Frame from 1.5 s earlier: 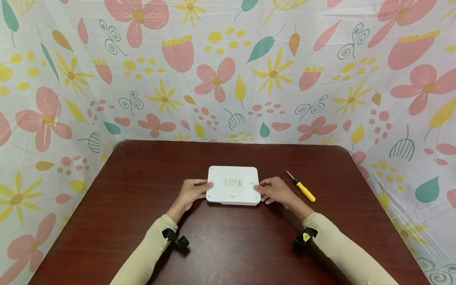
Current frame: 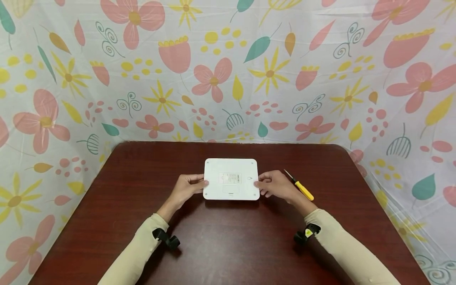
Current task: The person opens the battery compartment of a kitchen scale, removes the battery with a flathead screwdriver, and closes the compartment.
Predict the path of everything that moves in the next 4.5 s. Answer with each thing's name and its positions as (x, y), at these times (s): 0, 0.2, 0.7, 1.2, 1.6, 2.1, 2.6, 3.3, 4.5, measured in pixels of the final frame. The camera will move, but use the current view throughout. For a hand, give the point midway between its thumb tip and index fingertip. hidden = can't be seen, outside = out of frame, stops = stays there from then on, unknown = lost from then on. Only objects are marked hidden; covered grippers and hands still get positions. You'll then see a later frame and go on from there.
white digital kitchen scale: (231, 179) (231, 179) (229, 177) (228, 175) (228, 175) (229, 179) (229, 184) (229, 189) (229, 194)
left hand: (216, 180) (215, 180) (213, 180) (210, 178) (211, 180) (211, 184) (209, 183) (208, 187) (208, 191)

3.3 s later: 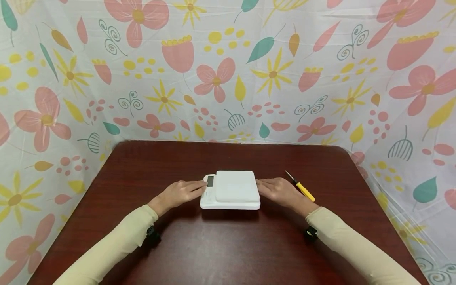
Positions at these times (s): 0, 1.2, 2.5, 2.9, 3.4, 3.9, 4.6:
white digital kitchen scale: (230, 190) (230, 194) (229, 200) stops
right hand: (263, 187) (263, 192) (263, 196) (262, 196) (263, 197) (267, 196) (264, 215)

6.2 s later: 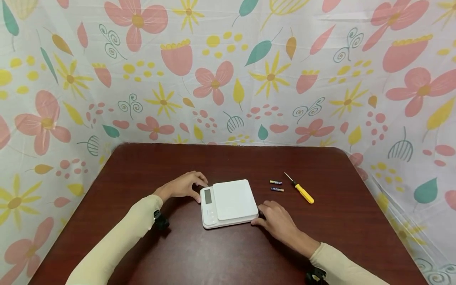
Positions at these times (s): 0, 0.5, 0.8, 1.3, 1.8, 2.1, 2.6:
left hand: (214, 196) (211, 199) (210, 203) (212, 211) (217, 218) stops
right hand: (263, 220) (262, 207) (261, 202) (259, 191) (253, 187) (250, 184) (248, 182)

